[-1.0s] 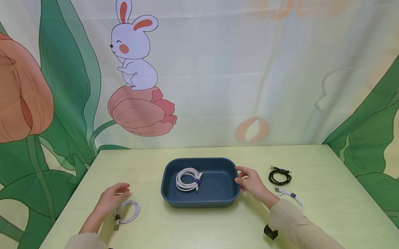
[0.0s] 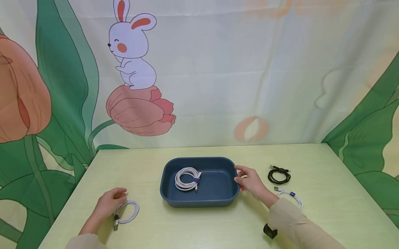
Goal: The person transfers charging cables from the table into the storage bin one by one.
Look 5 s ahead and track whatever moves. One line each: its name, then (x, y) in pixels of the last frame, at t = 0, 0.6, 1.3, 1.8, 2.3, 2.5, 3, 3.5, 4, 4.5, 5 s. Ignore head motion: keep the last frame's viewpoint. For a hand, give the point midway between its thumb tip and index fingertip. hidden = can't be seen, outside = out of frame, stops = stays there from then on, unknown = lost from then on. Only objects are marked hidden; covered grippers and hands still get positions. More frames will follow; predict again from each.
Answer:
left hand: (130, 186) (128, 188) (129, 189) (130, 191) (131, 193) (132, 194) (132, 195) (131, 193) (132, 191) (133, 190) (133, 188)

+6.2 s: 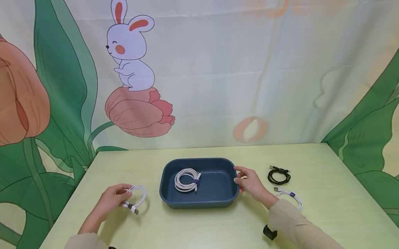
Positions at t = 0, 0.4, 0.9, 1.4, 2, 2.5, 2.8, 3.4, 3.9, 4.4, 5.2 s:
thin white coiled cable with dark tie: (135, 198) (140, 192) (144, 188) (150, 186) (159, 183) (167, 180) (172, 180) (180, 178) (185, 178) (189, 178) (196, 178)
left hand: (136, 183) (140, 179) (144, 175) (148, 173) (156, 170) (162, 168) (166, 169) (174, 167) (178, 167) (182, 167) (188, 167)

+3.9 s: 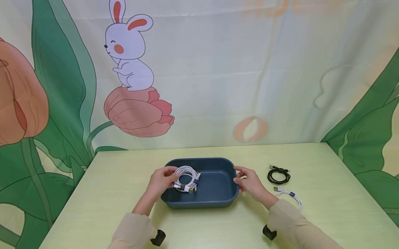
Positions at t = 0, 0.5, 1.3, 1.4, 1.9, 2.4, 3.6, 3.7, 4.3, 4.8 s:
thin white coiled cable with dark tie: (185, 178) (188, 178) (196, 178) (196, 178) (200, 178) (204, 178) (208, 180) (208, 179) stops
left hand: (177, 167) (181, 167) (187, 167) (188, 167) (191, 167) (195, 167) (199, 169) stops

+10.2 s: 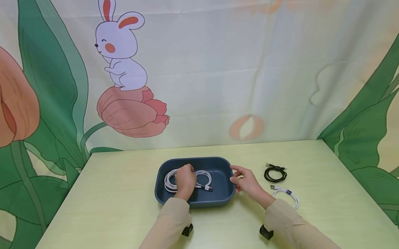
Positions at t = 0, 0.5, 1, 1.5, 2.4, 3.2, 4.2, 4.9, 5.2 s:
left hand: (190, 166) (190, 165) (187, 161) (183, 159) (174, 157) (164, 158) (157, 162) (157, 167) (158, 167)

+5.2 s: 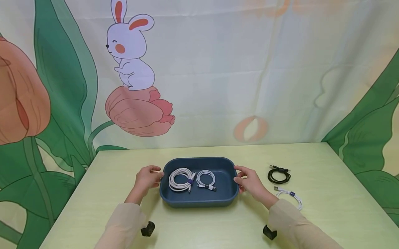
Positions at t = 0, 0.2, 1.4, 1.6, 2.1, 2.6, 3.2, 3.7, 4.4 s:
right hand: (225, 167) (225, 167) (227, 167) (229, 169) (235, 170) (241, 171) (249, 169) (256, 169) (264, 169)

